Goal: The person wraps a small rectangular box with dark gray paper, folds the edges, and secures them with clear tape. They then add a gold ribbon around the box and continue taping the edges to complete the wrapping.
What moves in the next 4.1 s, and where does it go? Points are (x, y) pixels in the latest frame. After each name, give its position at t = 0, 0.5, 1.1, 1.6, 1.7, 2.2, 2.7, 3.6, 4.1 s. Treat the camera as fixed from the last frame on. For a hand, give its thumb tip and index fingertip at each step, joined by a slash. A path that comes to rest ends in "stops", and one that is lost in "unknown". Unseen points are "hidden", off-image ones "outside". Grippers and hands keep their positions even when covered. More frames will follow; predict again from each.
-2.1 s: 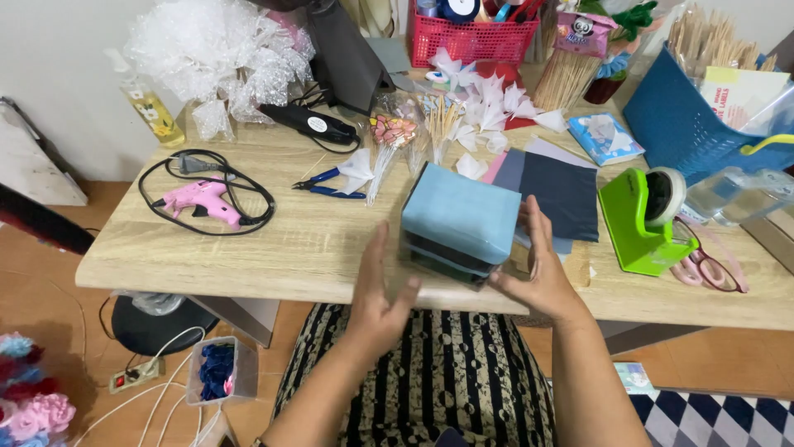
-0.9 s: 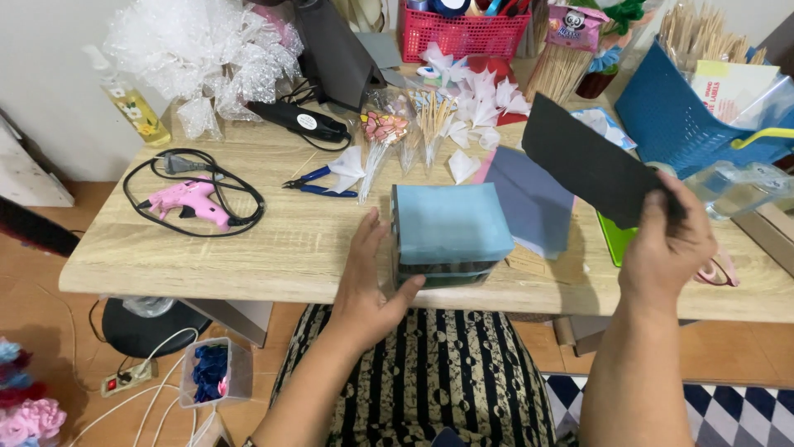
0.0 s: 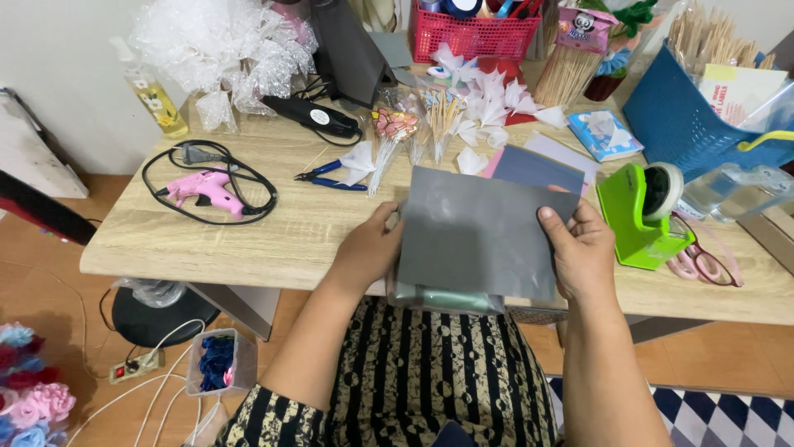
small box covered in colored paper: (449, 258) (445, 267) (455, 267) (453, 264) (452, 266) (453, 266) (442, 243) (420, 237) (424, 236)
dark gray paper sheet: (484, 235) (459, 249) (459, 254) (455, 252) (454, 254) (454, 258) (445, 233) (420, 231) (425, 229)
left hand: (424, 217)/(415, 207) (348, 239)/(357, 202) (461, 267)/(434, 223) (453, 266)/(425, 219) (454, 267)/(421, 217) (395, 279)/(394, 214) (376, 206)/(391, 201) (395, 290)/(369, 194) (429, 300)/(363, 191)
right hand: (544, 209)/(553, 190) (520, 228)/(531, 205) (510, 233)/(552, 198) (509, 296)/(500, 232) (503, 299)/(505, 232) (484, 335)/(514, 245) (479, 332)/(481, 268) (464, 277)/(454, 241) (473, 271)/(454, 240)

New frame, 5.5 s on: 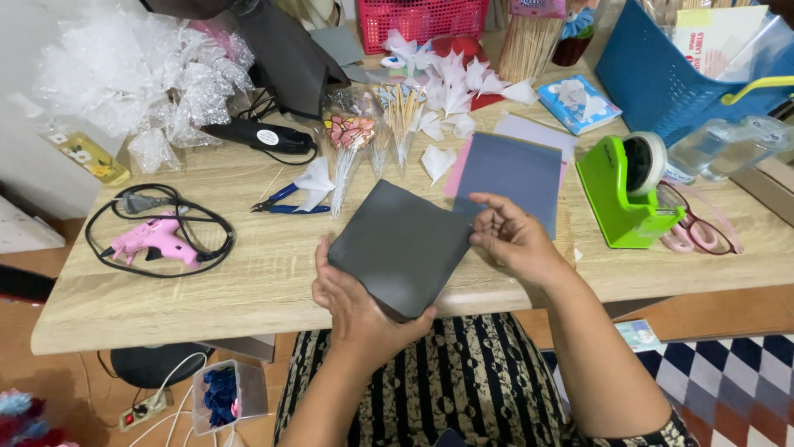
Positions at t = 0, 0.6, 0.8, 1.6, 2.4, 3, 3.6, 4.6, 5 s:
small box covered in colored paper: (397, 252) (397, 255) (395, 257) (399, 252) (394, 255) (378, 258) (370, 260) (388, 249) (390, 250)
dark gray paper sheet: (398, 247) (398, 251) (396, 250) (400, 246) (394, 248) (372, 243) (364, 244) (389, 242) (390, 244)
left hand: (432, 306)/(315, 257) (430, 299)/(320, 270) (428, 295)/(319, 272) (431, 296)/(337, 257) (424, 289)/(308, 251) (389, 280)/(271, 231) (381, 280)/(263, 240) (433, 287)/(330, 272) (432, 288)/(329, 264)
right hand: (473, 244)/(471, 196) (463, 235)/(454, 227) (459, 235)/(453, 221) (659, 201)/(666, 215) (597, 246)/(599, 242) (451, 235)/(479, 180) (468, 230)/(502, 191) (665, 202)/(669, 218) (654, 226)/(650, 238)

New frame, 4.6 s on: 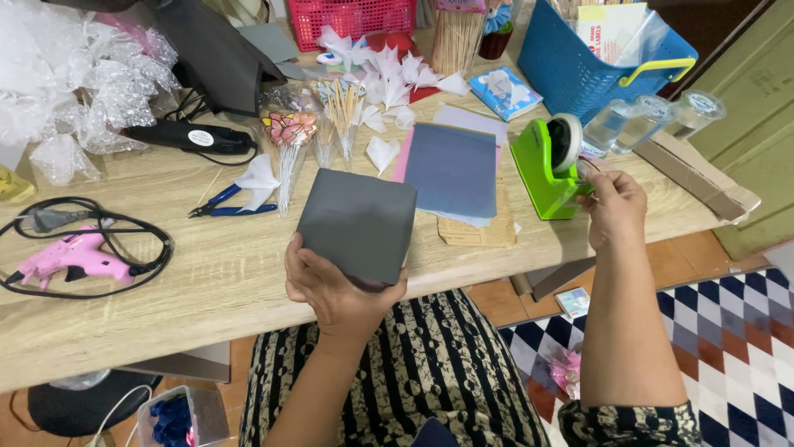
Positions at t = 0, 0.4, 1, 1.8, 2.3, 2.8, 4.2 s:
small box covered in colored paper: (356, 231) (357, 234) (363, 227) (364, 228) (393, 227) (392, 231) (401, 233)
dark gray paper sheet: (356, 225) (357, 228) (363, 221) (364, 223) (419, 242) (413, 247) (428, 245)
left hand: (402, 266)/(302, 256) (401, 268)/(299, 251) (408, 272)/(302, 238) (405, 279)/(295, 239) (359, 275)/(426, 355) (422, 333)/(412, 259) (430, 330)/(415, 275)
right hand: (593, 171)/(597, 184) (586, 193)/(585, 204) (435, 272)/(433, 260) (416, 263)/(430, 236) (445, 252)/(439, 220) (434, 282)/(426, 228) (604, 193)/(618, 203)

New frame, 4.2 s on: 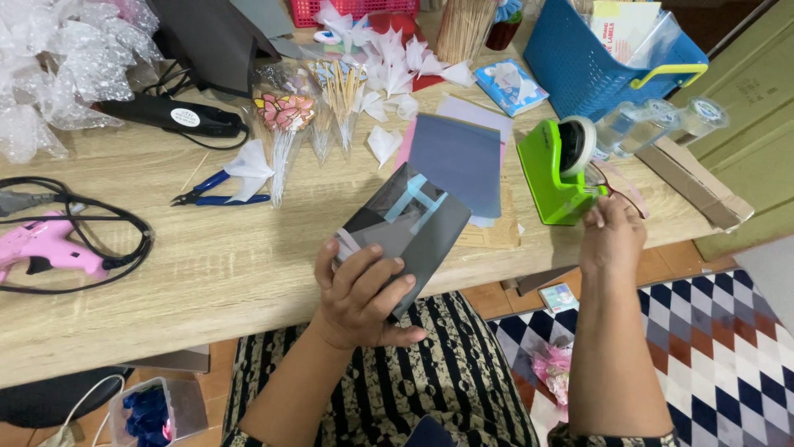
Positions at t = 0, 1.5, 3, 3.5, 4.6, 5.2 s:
small box covered in colored paper: (401, 236) (401, 238) (405, 229) (407, 231) (406, 234) (378, 223)
dark gray paper sheet: (428, 250) (431, 249) (435, 241) (432, 244) (424, 256) (309, 248)
left hand: (427, 336)/(414, 279) (425, 339)/(416, 280) (434, 323)/(419, 267) (428, 328)/(409, 269) (414, 350)/(384, 266) (354, 327)/(335, 256)
right hand: (598, 199)/(611, 209) (438, 202)/(448, 196) (608, 182)/(610, 188) (546, 203)/(548, 210) (420, 211)/(443, 143) (515, 225)/(454, 225)

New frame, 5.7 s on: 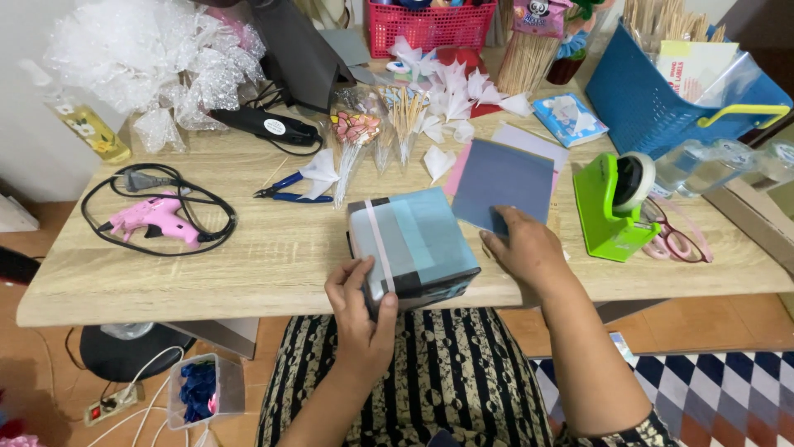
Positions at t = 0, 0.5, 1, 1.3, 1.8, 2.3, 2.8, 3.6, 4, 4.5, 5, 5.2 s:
small box covered in colored paper: (412, 248) (410, 249) (425, 266) (453, 271) (434, 272) (440, 269) (439, 261) (434, 257) (433, 252) (384, 251) (409, 270) (377, 285)
dark gray paper sheet: (354, 255) (349, 254) hidden hidden hidden hidden hidden hidden hidden (346, 223) (379, 236) (351, 263)
blue paper sheet with gold edge: (504, 186) (496, 185) (515, 172) (525, 200) (491, 233) (457, 248) (447, 251) (435, 251) (432, 244) (403, 247) (426, 286) (440, 286)
left hand: (388, 297)/(371, 261) (403, 309)/(380, 269) (445, 348)/(421, 303) (476, 319)/(483, 312) (457, 314)/(464, 298) (376, 282)/(404, 269) (380, 294)/(407, 279) (402, 318)/(356, 265) (405, 309)/(375, 256) (412, 303)/(392, 258) (399, 336)/(415, 302) (386, 369)/(319, 301)
right hand: (482, 233)/(496, 207) (473, 232)/(484, 217) (571, 195)/(568, 188) (625, 217)/(617, 235) (564, 239)/(575, 238) (519, 241)/(528, 236) (499, 245)/(503, 238) (489, 272)/(485, 255) (492, 271)/(486, 248) (419, 337)/(401, 319) (485, 272)/(485, 238) (488, 268)/(492, 257)

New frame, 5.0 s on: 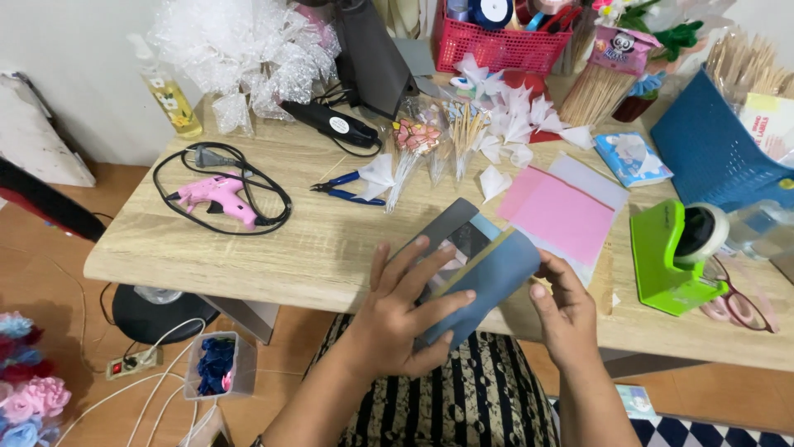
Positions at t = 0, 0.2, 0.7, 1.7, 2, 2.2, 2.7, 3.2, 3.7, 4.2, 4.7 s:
small box covered in colored paper: (462, 269) (444, 274) (468, 265) (488, 279) (482, 277) (477, 274) (466, 270) (469, 262) stops
dark gray paper sheet: (437, 232) (422, 249) (450, 232) (476, 235) (466, 231) (457, 229) (436, 230) (441, 243) (433, 247) (431, 241) (428, 241)
blue paper sheet with gold edge: (484, 286) (488, 291) (534, 307) (501, 293) (494, 291) (486, 282) (475, 275) (479, 261) (487, 260) (490, 252) (483, 257)
left hand: (450, 330)/(471, 299) (439, 357)/(389, 279) (465, 328)/(399, 242) (461, 327)/(449, 267) (442, 326)/(440, 262) (448, 323)/(434, 256) (455, 310)/(424, 261) (488, 327)/(439, 281) (444, 314)/(453, 299) (451, 304)/(462, 297) (449, 303)/(442, 284)
right hand: (535, 285)/(537, 252) (535, 282)/(541, 272) (604, 278)/(607, 277) (568, 262)/(571, 255) (566, 257)/(564, 233) (520, 277)/(522, 246) (476, 304)/(500, 241) (485, 312)/(506, 235) (493, 325)/(496, 229) (470, 299)/(467, 210) (471, 306)/(456, 198)

